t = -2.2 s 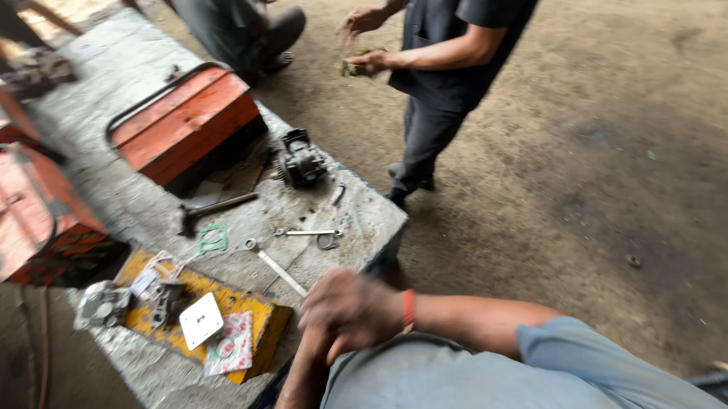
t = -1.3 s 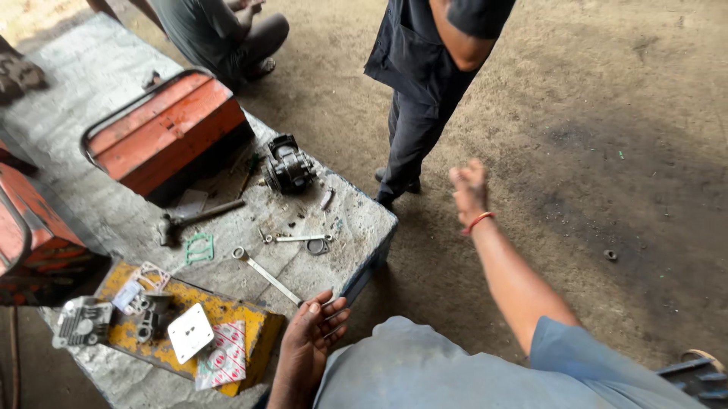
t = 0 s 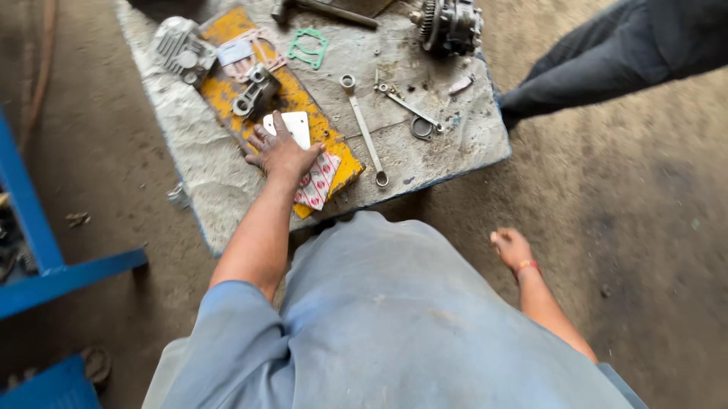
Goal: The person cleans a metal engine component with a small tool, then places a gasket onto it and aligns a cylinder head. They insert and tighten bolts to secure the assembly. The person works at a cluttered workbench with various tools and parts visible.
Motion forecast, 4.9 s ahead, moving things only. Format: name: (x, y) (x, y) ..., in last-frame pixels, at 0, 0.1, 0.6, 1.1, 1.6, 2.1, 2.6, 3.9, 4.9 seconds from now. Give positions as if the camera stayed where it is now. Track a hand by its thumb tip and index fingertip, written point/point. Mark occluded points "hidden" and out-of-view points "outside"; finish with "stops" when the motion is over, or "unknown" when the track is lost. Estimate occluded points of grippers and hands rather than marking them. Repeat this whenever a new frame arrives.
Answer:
square metal valve plate: (288, 130) (290, 124) (257, 109) (200, 144) (229, 139) (279, 133) (363, 121) (382, 154) (383, 156)
small curved metal ring scraper: hidden hidden hidden hidden hidden hidden (411, 129) hidden (412, 160)
left hand: (322, 145)/(270, 107) (320, 147)/(274, 107) (264, 145)/(273, 93) (192, 163)/(242, 123) (214, 156)/(284, 120) (254, 159)/(337, 138) (343, 133)/(395, 128) (362, 144)/(412, 151) (364, 145)/(414, 158)
right hand: (485, 227)/(491, 223) (476, 211)/(482, 205) (409, 193)/(406, 176) (344, 178)/(339, 169) (344, 186)/(342, 179) (349, 133)/(348, 129) (415, 104)/(418, 102) (410, 139)/(418, 147) (404, 140)/(415, 144)

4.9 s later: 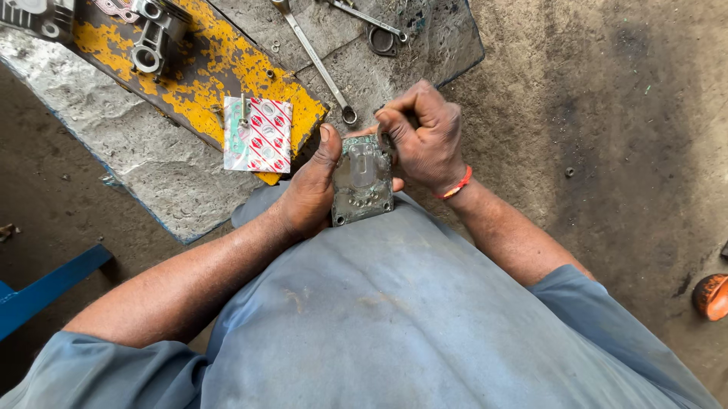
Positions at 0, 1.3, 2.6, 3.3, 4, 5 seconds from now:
square metal valve plate: (362, 180) (368, 189) (364, 183) (363, 141) (366, 156) (360, 165)
left hand: (323, 128)/(383, 134) (342, 129)/(400, 140) (327, 121)/(395, 147) (313, 79)/(380, 70) (324, 83)/(389, 88) (320, 82)/(389, 97)
right hand: (372, 117)/(385, 119) (353, 139)/(373, 126) (364, 142)/(385, 127) (361, 81)/(375, 85) (351, 97)/(368, 102) (342, 106)/(361, 111)

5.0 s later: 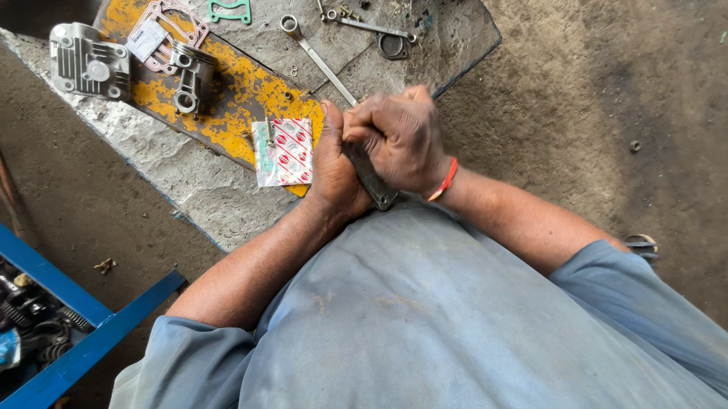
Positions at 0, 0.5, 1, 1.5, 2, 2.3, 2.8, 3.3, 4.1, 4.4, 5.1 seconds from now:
square metal valve plate: (371, 173) (371, 176) (364, 124) (360, 119) (361, 133) (361, 145) (362, 149) (369, 157) (368, 159) (371, 162) (366, 167)
small curved metal ring scraper: hidden hidden (412, 109) (405, 159) (378, 101) (370, 115) (375, 112) (380, 109) (384, 113) (384, 122) (352, 136)
left hand: (321, 100)/(391, 103) (319, 92)/(392, 104) (297, 90)/(360, 59) (280, 104)/(354, 62) (293, 108)/(353, 82) (301, 110)/(360, 78) (301, 109)/(379, 97) (314, 117)/(379, 103) (320, 126)/(382, 99) (324, 129)/(384, 105) (309, 117)/(392, 119)
right hand: (342, 121)/(362, 122) (343, 121)/(358, 126) (414, 87)/(423, 92) (394, 125)/(405, 139) (369, 67)/(385, 78) (359, 82)/(385, 89) (357, 84)/(381, 94) (361, 81)/(378, 96) (372, 86)/(384, 101) (370, 90)/(382, 103) (347, 111)/(366, 111)

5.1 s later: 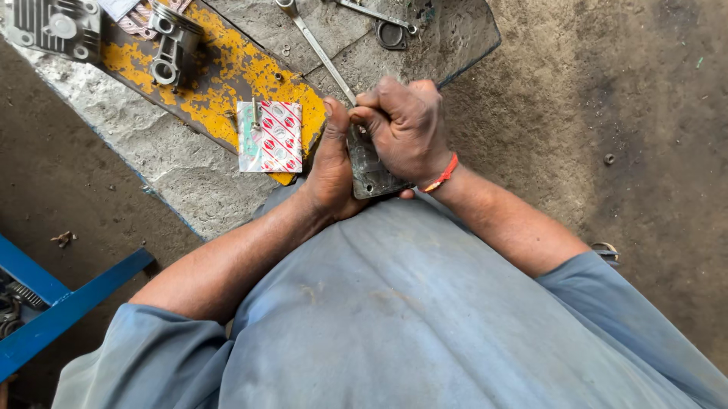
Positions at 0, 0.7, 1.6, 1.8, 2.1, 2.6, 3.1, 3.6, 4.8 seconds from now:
square metal valve plate: (373, 162) (376, 165) (380, 162) (382, 163) (381, 161) (376, 139) (389, 143) (375, 133) (369, 123)
small curved metal ring scraper: (362, 131) hidden hidden hidden hidden (401, 115) (420, 94) (438, 73) (412, 103)
left hand: (321, 107)/(402, 117) (322, 110)/(403, 121) (324, 105)/(411, 127) (321, 97)/(418, 122) (315, 95)/(415, 119) (334, 107)/(391, 84) (355, 133)/(402, 84) (324, 100)/(390, 78) (342, 119)/(387, 96)
right hand: (359, 105)/(378, 106) (354, 94)/(373, 101) (355, 105)/(376, 103) (349, 115)/(366, 103) (356, 100)/(375, 115) (398, 82)/(413, 89) (393, 70)/(414, 83) (438, 50)/(443, 59) (408, 81)/(410, 73)

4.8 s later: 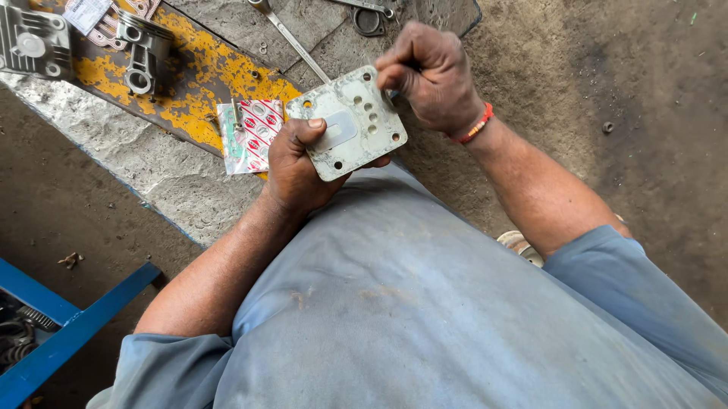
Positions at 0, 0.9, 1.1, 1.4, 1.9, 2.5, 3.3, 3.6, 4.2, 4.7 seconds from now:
square metal valve plate: (347, 123) (346, 122) (352, 126) (352, 124) (330, 73) (333, 60) (343, 78) (345, 82) (331, 83) (328, 89)
small curved metal ring scraper: (389, 99) (387, 120) (382, 85) (380, 87) (384, 73) (345, 118) hidden hidden (359, 87) (337, 77)
left hand: (317, 121)/(364, 93) (321, 126)/(367, 102) (323, 125)/(369, 103) (324, 125)/(367, 103) (265, 73)/(329, 13) (263, 52)/outside (290, 40)/outside (303, 47)/(336, 7) (281, 51)/(324, 16) (293, 52)/(320, 26)
right hand: (382, 77)/(385, 68) (382, 99)/(392, 95) (373, 63)/(389, 70) (371, 55)/(388, 69) (390, 46)/(398, 52) (349, 68)/(362, 74) (336, 90)/(354, 79) (327, 98)/(343, 87) (370, 75)/(377, 74) (319, 87)/(331, 81)

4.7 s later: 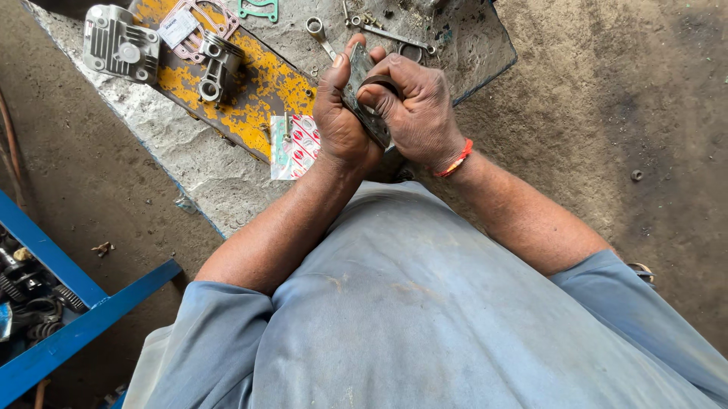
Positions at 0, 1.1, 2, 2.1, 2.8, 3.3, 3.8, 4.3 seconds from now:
square metal valve plate: (364, 97) (369, 108) (370, 115) (368, 115) (372, 124) (371, 104) (408, 85) (367, 77)
small curved metal ring scraper: (375, 84) hidden hidden hidden hidden hidden (503, 151) hidden
left hand: (336, 60)/(362, 40) (345, 70)/(378, 55) (345, 69)/(381, 65) (344, 70)/(386, 62) (346, 63)/(402, 71) (325, 50)/(396, 54) (255, 28)/outside (264, 52)/outside
right hand: (358, 92)/(369, 88) (355, 111)/(371, 111) (356, 103)/(366, 108) (352, 110)/(364, 112) (351, 122)/(373, 115) (374, 138)/(379, 137) (515, 143)/(501, 136) (393, 179)/(414, 179)

